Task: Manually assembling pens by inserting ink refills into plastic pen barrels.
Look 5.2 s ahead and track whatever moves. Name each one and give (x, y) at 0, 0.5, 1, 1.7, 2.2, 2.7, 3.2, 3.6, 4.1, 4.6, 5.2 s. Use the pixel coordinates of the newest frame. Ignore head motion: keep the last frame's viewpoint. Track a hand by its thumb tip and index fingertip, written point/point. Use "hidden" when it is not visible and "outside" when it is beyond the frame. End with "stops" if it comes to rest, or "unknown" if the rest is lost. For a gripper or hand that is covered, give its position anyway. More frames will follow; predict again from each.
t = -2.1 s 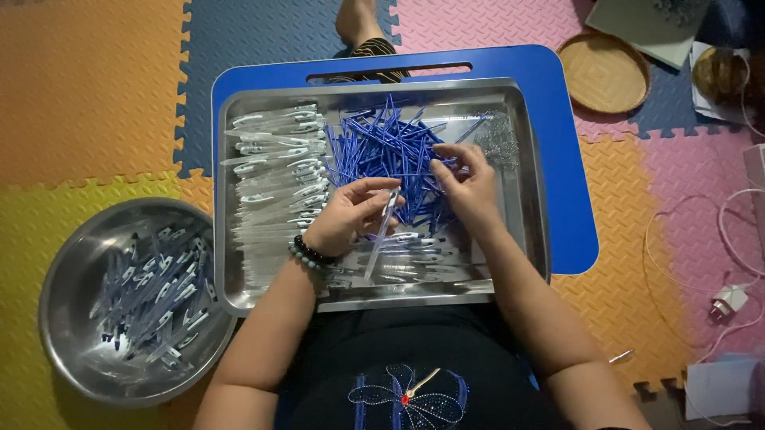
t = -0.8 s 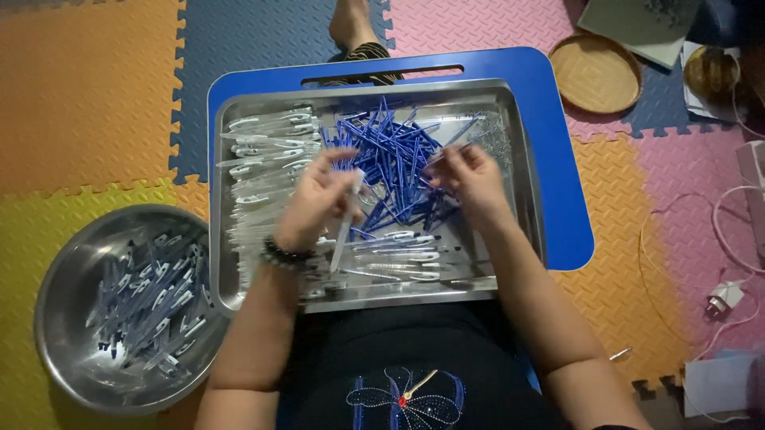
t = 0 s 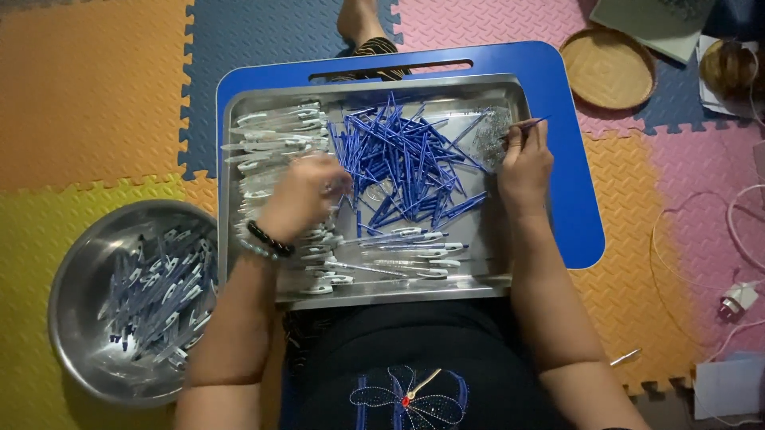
clear pen barrel with white clip: hidden (385, 237) (405, 208) (400, 210) stops
thin blue ink refill: (521, 125) (533, 122) (456, 158) (439, 177) (446, 181) (446, 179) (450, 178) (453, 177) (447, 184) (444, 186) (438, 200)
left hand: (339, 189)/(352, 184) (391, 244)/(396, 235) (399, 197)/(401, 172) (400, 204)/(403, 176) (403, 202)/(401, 172) (406, 201)/(404, 173) (396, 190)/(407, 175) (395, 193)/(402, 178) (395, 195)/(403, 176) (403, 196)/(403, 174) (401, 198)/(397, 176)
right hand: (518, 128)/(514, 133) (526, 125)/(515, 123) (422, 179)/(432, 168) (410, 195)/(418, 183) (407, 197)/(418, 187) (410, 189)/(423, 182) (410, 189)/(424, 182) (412, 185)/(427, 179) (404, 191)/(418, 183) (404, 193)/(417, 186) (400, 190)/(403, 191)

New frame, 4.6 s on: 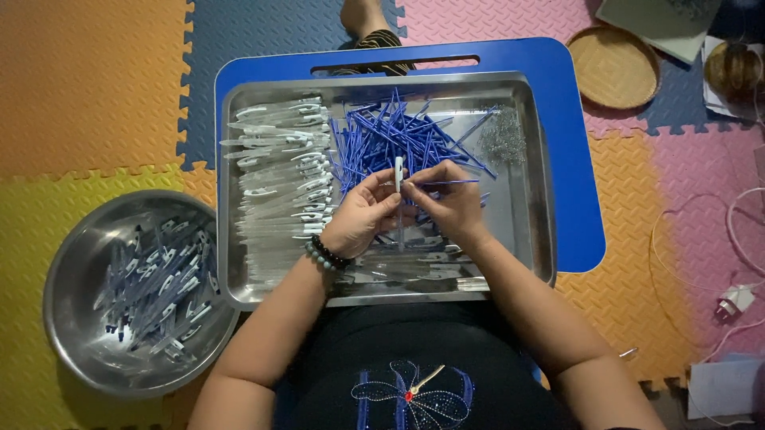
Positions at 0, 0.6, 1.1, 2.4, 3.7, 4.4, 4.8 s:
clear pen barrel with white clip: (400, 202) (398, 202) (405, 214) (390, 216) (275, 145) hidden hidden
thin blue ink refill: (445, 183) (439, 197) hidden hidden hidden hidden hidden
left hand: (403, 192)/(404, 170) (401, 194)/(398, 171) (405, 206)/(412, 186) (392, 200)/(402, 171) (291, 159)/(292, 146) (375, 229)/(388, 220) (406, 238)/(410, 236)
right hand: (404, 189)/(417, 182) (400, 186)/(403, 186) (426, 165)/(421, 168) (437, 159)/(438, 146) (425, 211)/(446, 215) (449, 193)/(444, 185) (457, 204)/(446, 182)

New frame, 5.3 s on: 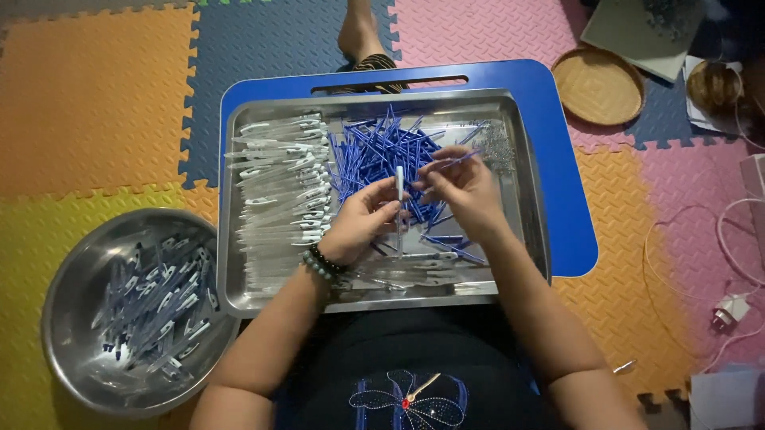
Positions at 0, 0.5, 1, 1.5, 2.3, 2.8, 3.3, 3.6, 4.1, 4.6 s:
clear pen barrel with white clip: (399, 210) (399, 215) (400, 216) (399, 216) (399, 221) (407, 239) (406, 241) (406, 239) (403, 245) (397, 233)
thin blue ink refill: (452, 161) (442, 186) (441, 189) (439, 199) (453, 186) (444, 189) (468, 175) (458, 182) (483, 176) (444, 169)
left hand: (397, 204)/(398, 178) (401, 211)/(402, 185) (402, 209)/(403, 186) (402, 211)/(400, 185) (400, 211)/(402, 189) (407, 230)/(414, 208) (408, 234)/(417, 211) (408, 232)/(415, 209) (407, 239)/(418, 217) (396, 225)/(403, 192)
right hand: (430, 174)/(435, 156) (409, 202)/(414, 191) (405, 206)/(412, 195) (403, 208)/(411, 199) (422, 191)/(426, 166) (417, 190)/(421, 197) (440, 165)/(435, 174) (424, 178)/(426, 185) (455, 157)/(446, 153) (419, 185)/(432, 148)

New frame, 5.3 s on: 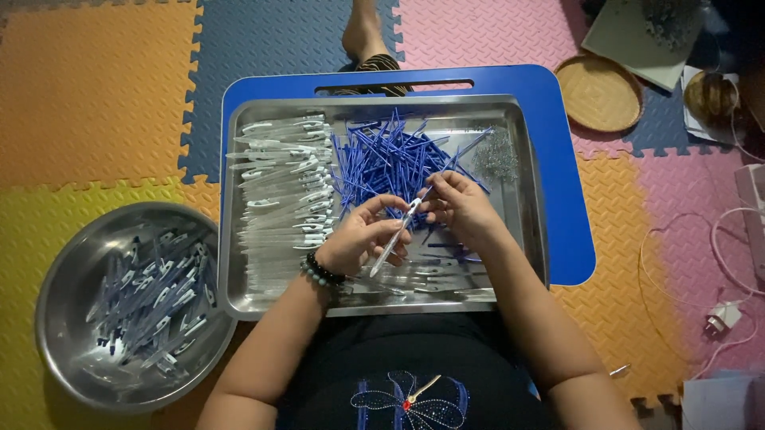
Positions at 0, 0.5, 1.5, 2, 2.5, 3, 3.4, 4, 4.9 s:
clear pen barrel with white clip: (396, 238) (386, 225) (310, 179) hidden hidden hidden hidden hidden hidden
clear pen barrel with white clip: hidden hidden hidden hidden hidden hidden hidden (364, 261) (402, 220)
thin blue ink refill: (422, 199) (420, 200) (522, 153) (533, 149) (536, 147) (526, 142) (528, 144) (510, 149) (448, 190)
left hand: (399, 221)/(404, 202) (391, 211)/(395, 210) (300, 165)/(296, 162) (237, 148)/(218, 133) (295, 141)/(274, 121) (432, 246)/(444, 244) (442, 292)/(448, 293) (361, 272)/(369, 250) (408, 222)/(401, 177)
right hand: (437, 175)/(430, 180) (433, 182)/(427, 189) (529, 146)/(529, 150) (535, 139)/(525, 145) (536, 142)/(529, 147) (518, 141)/(511, 150) (521, 143)/(513, 152) (499, 148)/(500, 149) (415, 202)/(421, 192)

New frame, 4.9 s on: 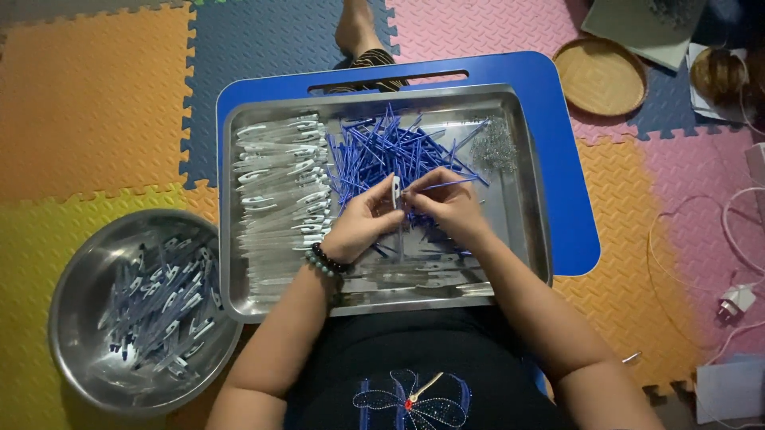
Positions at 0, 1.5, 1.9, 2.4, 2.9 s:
clear pen barrel with white clip: (398, 217) (395, 209) (403, 224) (407, 240) (398, 234)
left hand: (403, 218)/(395, 174) (398, 204)/(388, 170) (408, 221)/(407, 190) (412, 236)/(419, 204) (401, 220)/(409, 191)
right hand: (409, 199)/(415, 188) (409, 191)/(414, 184) (420, 179)/(416, 183) (443, 160)/(434, 160) (433, 168)/(425, 166)

